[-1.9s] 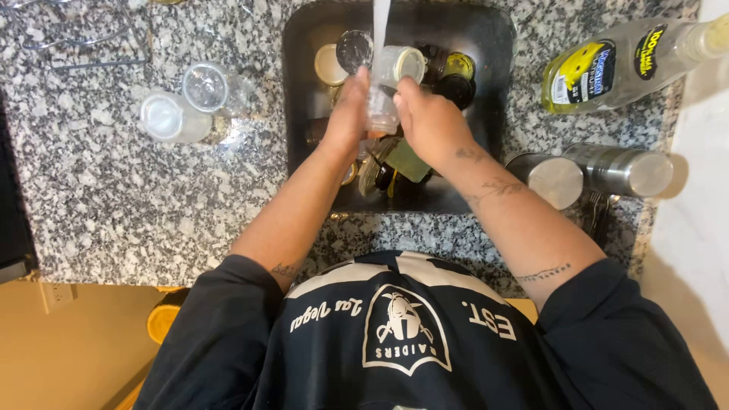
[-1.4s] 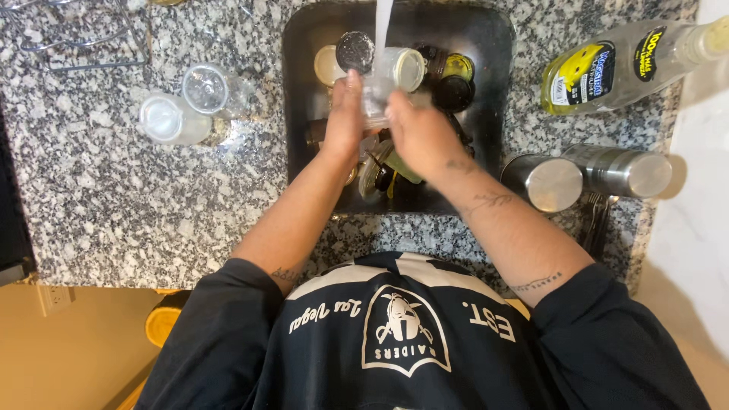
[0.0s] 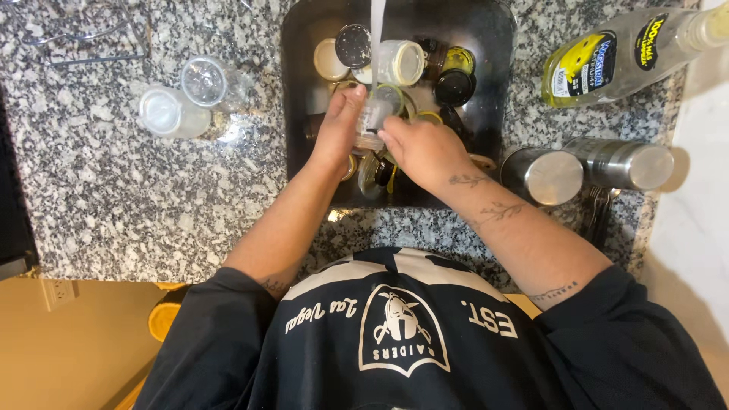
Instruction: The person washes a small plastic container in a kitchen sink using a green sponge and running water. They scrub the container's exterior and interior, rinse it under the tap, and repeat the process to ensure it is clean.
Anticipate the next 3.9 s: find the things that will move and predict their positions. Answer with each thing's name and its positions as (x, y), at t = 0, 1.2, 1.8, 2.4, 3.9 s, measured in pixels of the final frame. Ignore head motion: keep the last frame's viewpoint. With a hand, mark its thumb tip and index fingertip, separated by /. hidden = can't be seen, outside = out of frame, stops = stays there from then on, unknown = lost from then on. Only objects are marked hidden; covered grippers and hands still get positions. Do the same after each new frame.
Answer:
knife with a wooden handle: (375, 131) (373, 115) (384, 97) (375, 126) (382, 117)
left hand: (361, 85)/(366, 97) (355, 75)/(363, 88) (358, 74)/(368, 88) (357, 74)/(363, 81) (367, 85)/(371, 78)
right hand: (385, 124)/(393, 139) (382, 119)/(390, 121) (390, 106)/(395, 106) (387, 124)/(388, 123) (393, 120)/(397, 120)

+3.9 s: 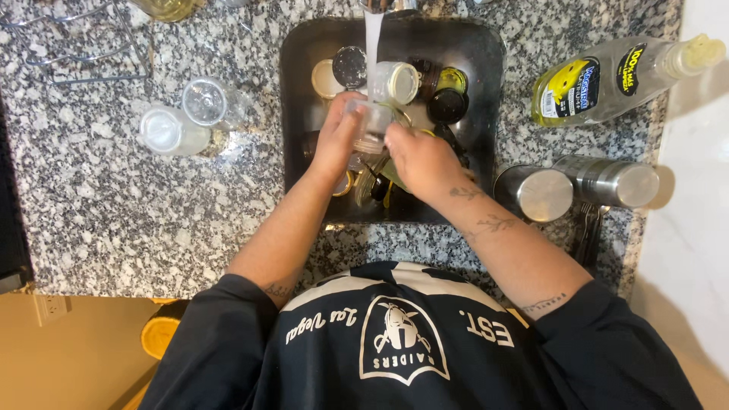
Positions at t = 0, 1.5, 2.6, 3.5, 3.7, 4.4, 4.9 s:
small clear plastic container: (370, 126) (372, 132) (369, 131) (369, 125) (371, 116) (373, 107) (369, 115)
left hand: (362, 105)/(366, 97) (359, 107)/(364, 107) (357, 102)/(360, 102) (358, 99)/(362, 104) (355, 88)/(360, 93) (348, 83)/(354, 77) (344, 94)/(349, 88)
right hand: (387, 138)/(391, 138) (386, 143)/(391, 139) (385, 141)/(387, 140) (382, 151)/(382, 145) (383, 150)/(384, 144) (360, 116)/(389, 109) (348, 141)/(387, 134)

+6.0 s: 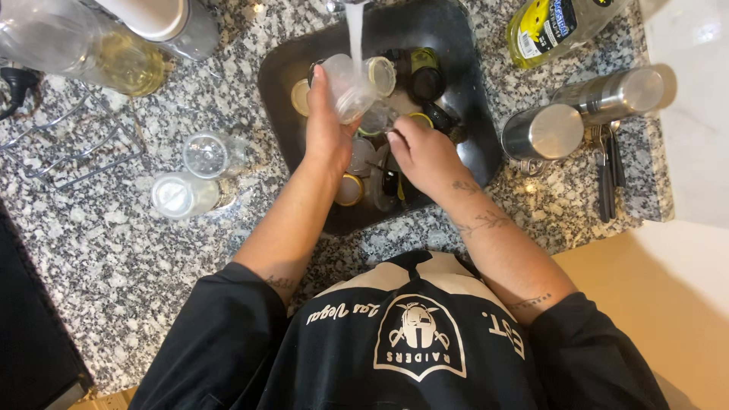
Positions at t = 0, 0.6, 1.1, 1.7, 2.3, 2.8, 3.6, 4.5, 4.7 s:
small clear plastic container: (346, 89) (349, 106) (341, 121) (335, 117) (356, 111) (362, 125) (339, 126) (353, 138) (377, 146)
green sponge: (402, 156) (402, 156) (402, 156) (402, 156) (402, 156) (402, 156) (402, 156) (363, 140) (374, 121)
knife with a wooden handle: (387, 130) (405, 118) (384, 185) (380, 98) (406, 107) (422, 126) (449, 158) (449, 158) hidden
left hand: (316, 71)/(338, 75) (324, 89)/(335, 99) (323, 116)/(322, 107) (320, 116)/(316, 101) (359, 125)/(337, 94) (356, 117)/(351, 96) (353, 123)/(331, 104) (348, 116)/(368, 113) (364, 127)/(372, 117)
right hand: (390, 137)/(397, 141) (396, 136)/(401, 130) (362, 113)/(372, 120) (358, 112)/(360, 112) (383, 122)/(383, 113) (393, 116)/(393, 121) (392, 186)/(394, 182) (366, 166)/(366, 104) (374, 117)/(366, 99)

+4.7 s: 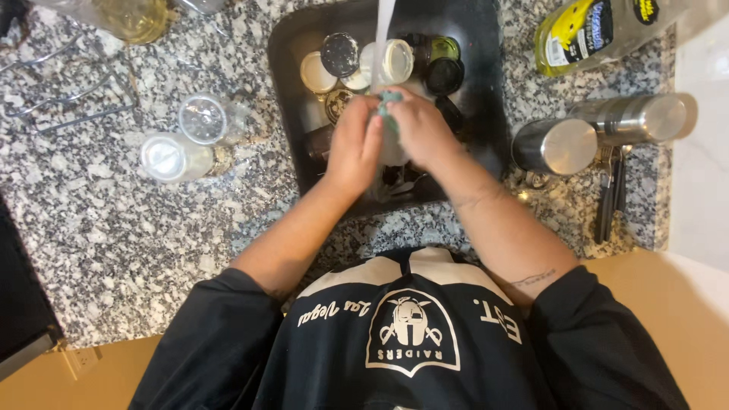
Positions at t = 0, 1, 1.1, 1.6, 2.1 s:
small clear plastic container: (387, 134) (382, 120) (382, 119) (385, 119) (380, 114)
green sponge: (388, 108) (407, 120) (399, 116) (403, 117) (413, 122)
left hand: (377, 112)/(386, 103) (379, 145)/(376, 108) (374, 134)/(376, 100) (380, 134)/(380, 101) (344, 89)/(366, 88)
right hand: (388, 103)/(381, 82) (409, 95)/(403, 91) (398, 99)/(401, 84) (400, 93)/(403, 79) (407, 131)/(426, 106)

